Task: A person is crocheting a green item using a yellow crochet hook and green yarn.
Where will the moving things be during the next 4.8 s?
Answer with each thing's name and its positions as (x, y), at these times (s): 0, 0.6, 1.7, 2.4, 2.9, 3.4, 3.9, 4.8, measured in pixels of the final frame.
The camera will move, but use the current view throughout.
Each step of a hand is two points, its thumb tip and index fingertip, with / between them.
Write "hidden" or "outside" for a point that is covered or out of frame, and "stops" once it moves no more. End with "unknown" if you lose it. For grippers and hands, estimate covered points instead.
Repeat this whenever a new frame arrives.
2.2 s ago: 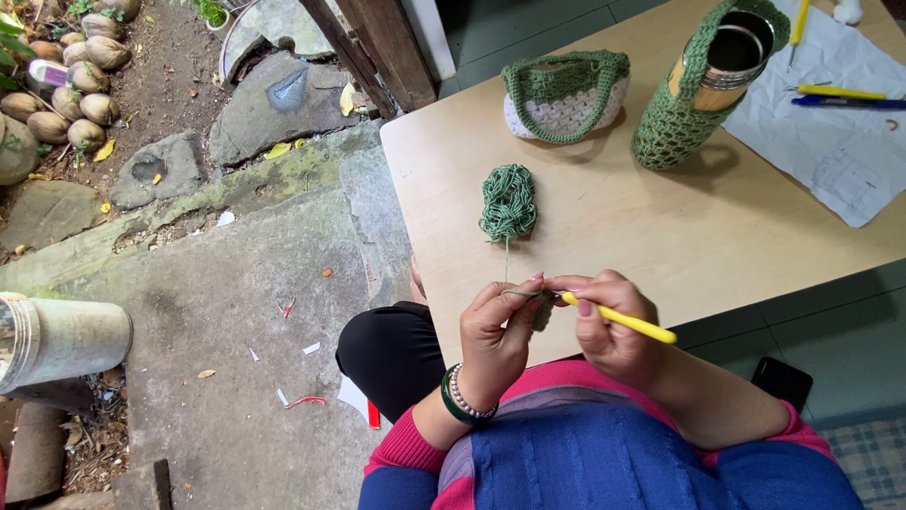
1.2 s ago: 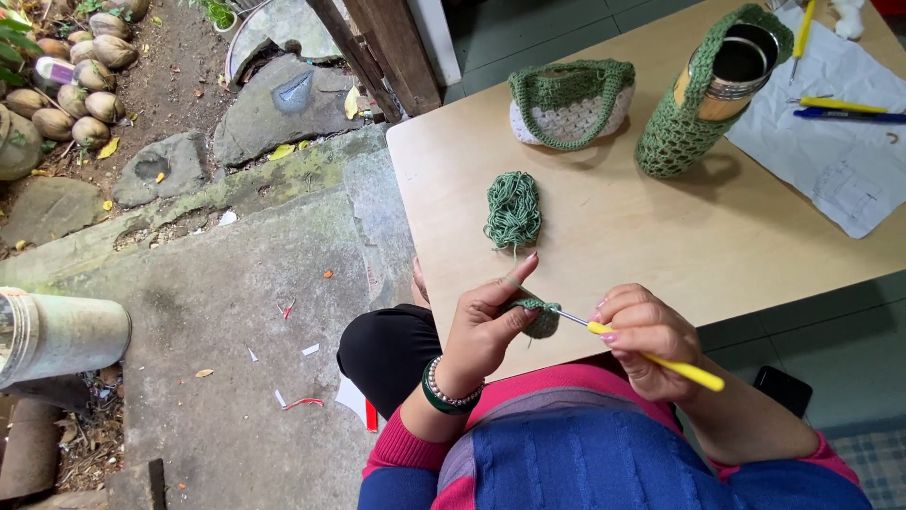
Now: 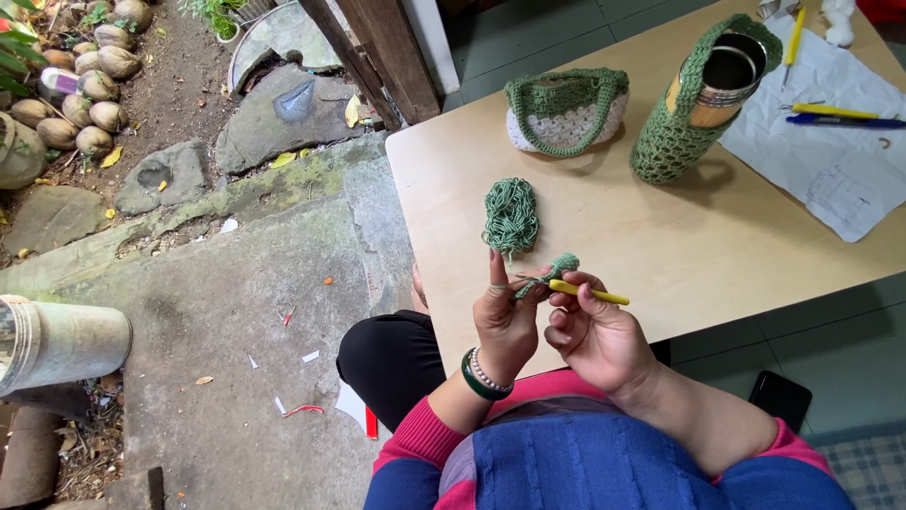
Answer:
yellow crochet hook: (580, 290) (638, 325) (627, 282) (638, 293) (622, 309) (616, 292) (628, 294) (641, 310)
green crocheted work piece: (549, 276) (549, 339) (554, 342) (552, 331) (557, 325) (581, 334) (575, 337) (569, 333)
left hand: (539, 287)/(494, 250) (537, 319)/(525, 255) (544, 315)/(545, 278) (538, 314)/(523, 258) (543, 308)/(538, 270) (561, 339)/(558, 292) (551, 322)/(548, 278) (544, 317)/(530, 269)
right hand: (581, 286)/(569, 275) (616, 333)/(605, 328) (623, 278)/(616, 280) (633, 288)/(620, 287) (601, 304)/(589, 298) (599, 293)/(591, 293) (600, 302)/(610, 296) (606, 308)/(623, 306)

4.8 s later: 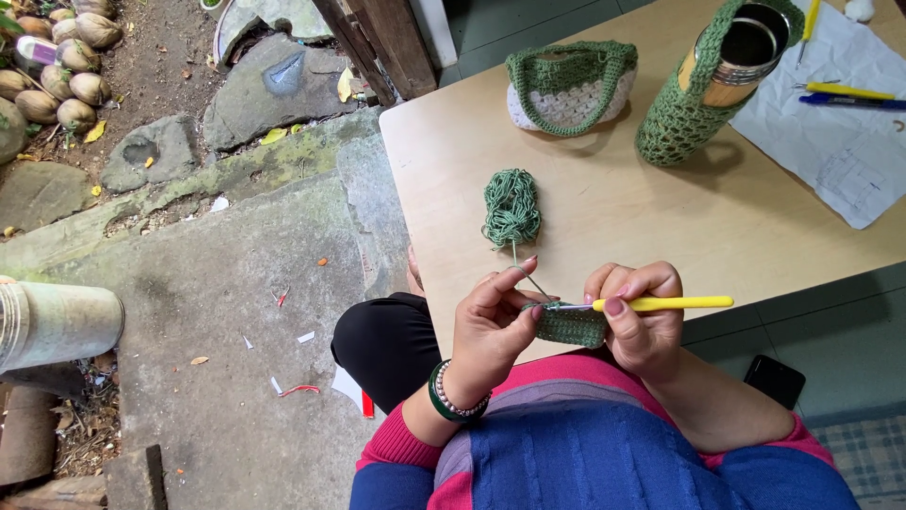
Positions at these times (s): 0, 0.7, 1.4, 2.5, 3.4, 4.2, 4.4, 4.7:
yellow crochet hook: (646, 303) (648, 321) (589, 351) (626, 288) (596, 286) (632, 321) (641, 330) (640, 338)
green crocheted work piece: (571, 326) (569, 324) (548, 312) (562, 328) (552, 268) (550, 327) (543, 340) (529, 354)
bundle of green yarn: (511, 207) (511, 207) (518, 216) (522, 242) stops
left hand: (544, 309)/(530, 259) (540, 309)/(532, 265) (538, 298)/(491, 242) (544, 304)/(515, 238) (540, 280)/(473, 255) (543, 320)/(472, 234) (539, 335)/(494, 234) (529, 341)/(526, 239)
right hand: (609, 300)/(627, 298) (601, 306)/(618, 313) (557, 316)/(552, 309) (601, 290)/(591, 285) (579, 274)/(570, 270) (602, 331)/(595, 314) (612, 343)/(604, 330) (610, 350)/(600, 341)

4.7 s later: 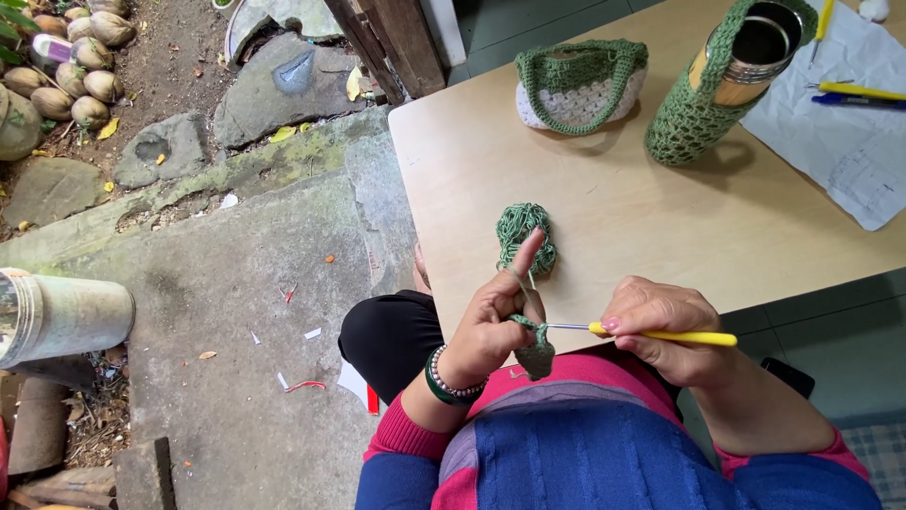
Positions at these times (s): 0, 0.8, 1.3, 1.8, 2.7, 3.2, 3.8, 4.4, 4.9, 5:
yellow crochet hook: (646, 333) (652, 333) (638, 298) (631, 287) (626, 260) (634, 265) (627, 269) (661, 282) (643, 300) (628, 316)
green crocheted work piece: (534, 348) (525, 344) (574, 322) (571, 318) (604, 318) (593, 310) (566, 317) (565, 333) (573, 323) (571, 322)
left hand: (534, 335)/(532, 234) (526, 331)/(558, 243) (573, 313)/(548, 238) (567, 297)/(510, 227) (545, 300)/(551, 316) (574, 301)/(568, 251) (572, 308)/(574, 258) (559, 315)/(563, 271) (563, 304)/(565, 264) (561, 302)/(558, 256)
right hand: (615, 345)/(605, 336) (618, 343)/(609, 336) (613, 287)/(608, 292) (610, 271)/(607, 273) (597, 267)/(595, 273) (612, 263)/(605, 267) (609, 265)/(613, 264) (626, 284)/(633, 278) (596, 295)/(607, 288) (580, 305)/(594, 299)

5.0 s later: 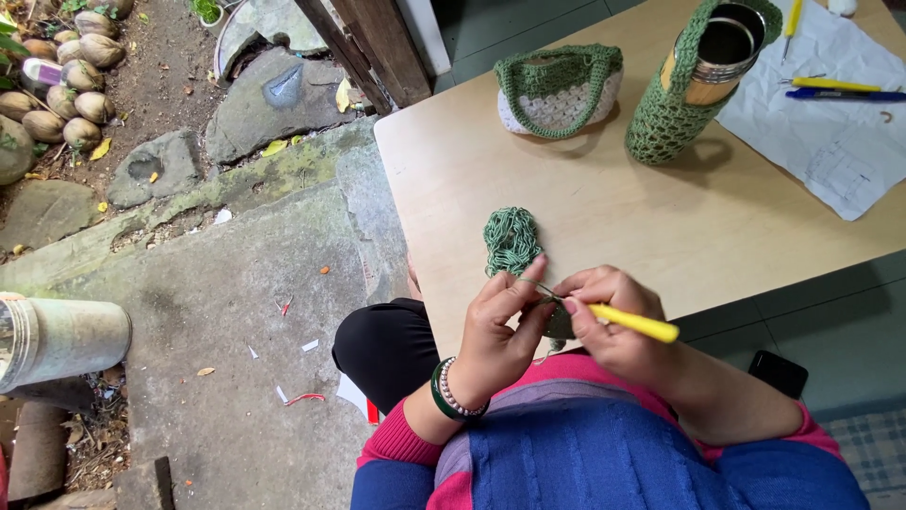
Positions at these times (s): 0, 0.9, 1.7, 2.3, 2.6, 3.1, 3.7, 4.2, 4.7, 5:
yellow crochet hook: (614, 315) (644, 322) (581, 284) (632, 308) (643, 318) (615, 280) (640, 287) (641, 293) (641, 301) (629, 314)
green crocheted work piece: (558, 323) (548, 324) (541, 253) (554, 320) (548, 343) (557, 326) (556, 334) (554, 336) (548, 331) (551, 328)
bundle of green yarn: (512, 241) (512, 241) (512, 241) (519, 259) stops
left hand: (548, 303)/(542, 258) (543, 310)/(545, 265) (534, 278)/(487, 248) (542, 312)/(498, 235) (533, 323)/(527, 245) (551, 317)/(534, 249) (541, 311)/(532, 249) (541, 309)/(531, 248) (536, 304)/(521, 246) (538, 300)/(521, 245)
right hand: (567, 305)/(580, 299) (612, 320)/(608, 319) (582, 276)/(555, 266) (614, 322)/(596, 304) (634, 331)/(614, 316) (610, 270)/(596, 283) (629, 282)/(612, 291) (620, 290)/(609, 300) (628, 290)/(617, 302) (603, 299)/(595, 306)

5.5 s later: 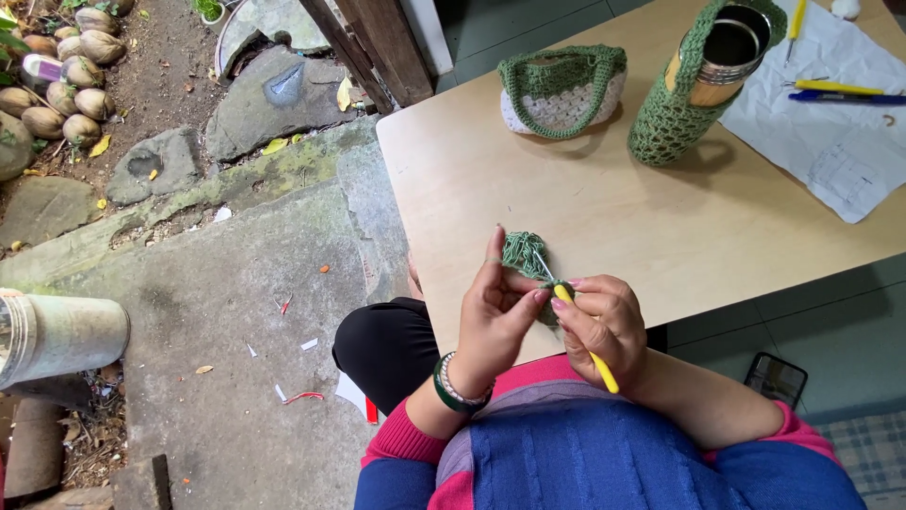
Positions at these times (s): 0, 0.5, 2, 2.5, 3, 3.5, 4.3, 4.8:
yellow crochet hook: (579, 324) (620, 340) (581, 284) (630, 304) (641, 323) (631, 291) (644, 280) (650, 286)
green crocheted work piece: (552, 306) (551, 325) (561, 252) (565, 298) (536, 345) (570, 331) (564, 343) (563, 336)
left hand: (542, 293)/(496, 232) (536, 305)/(531, 239) (545, 279)/(481, 256) (543, 303)/(496, 234) (531, 320)/(524, 244) (557, 317)/(550, 251) (556, 317)/(555, 253) (557, 319)/(559, 253)
right hand: (560, 319)/(550, 304) (601, 345)/(584, 339) (585, 276)/(569, 267) (621, 314)/(605, 301) (632, 336)/(613, 328) (625, 281)/(610, 289) (643, 271)/(631, 275) (639, 278)/(628, 280)

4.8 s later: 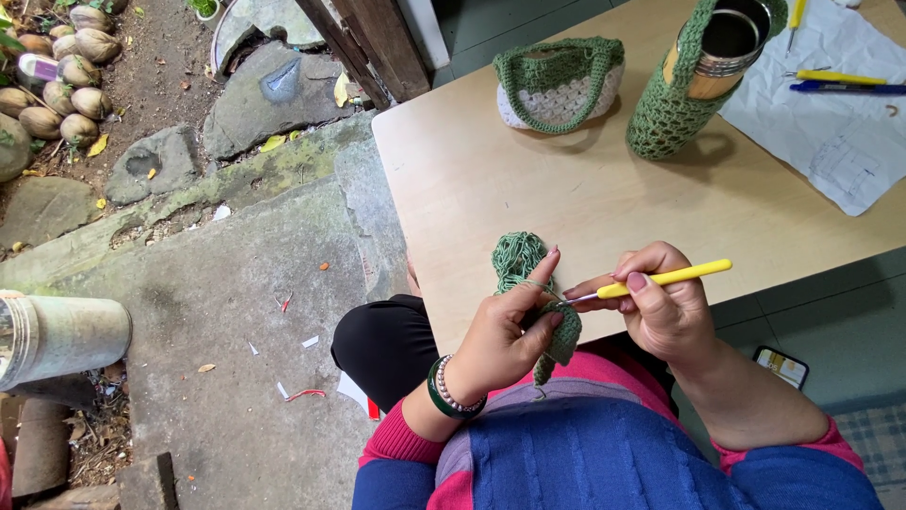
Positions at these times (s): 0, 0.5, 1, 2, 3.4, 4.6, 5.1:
yellow crochet hook: (648, 282) (578, 331) (600, 333) (590, 282) (636, 321) (647, 282) (648, 301)
green crocheted work piece: (561, 334) (549, 309) (540, 318) (547, 286) (549, 333) (557, 330) (554, 320)
left hand: (555, 317)/(556, 251) (545, 298)/(524, 235) (539, 305)/(530, 240) (533, 281)/(493, 229) (547, 323)/(559, 263) (552, 320)/(561, 277) (545, 307)/(550, 272)
right hand: (638, 274)/(627, 276) (560, 328)/(553, 313) (580, 344)/(565, 338) (593, 284)/(581, 270) (620, 327)/(600, 322) (645, 273)/(632, 275) (637, 294)/(628, 292)

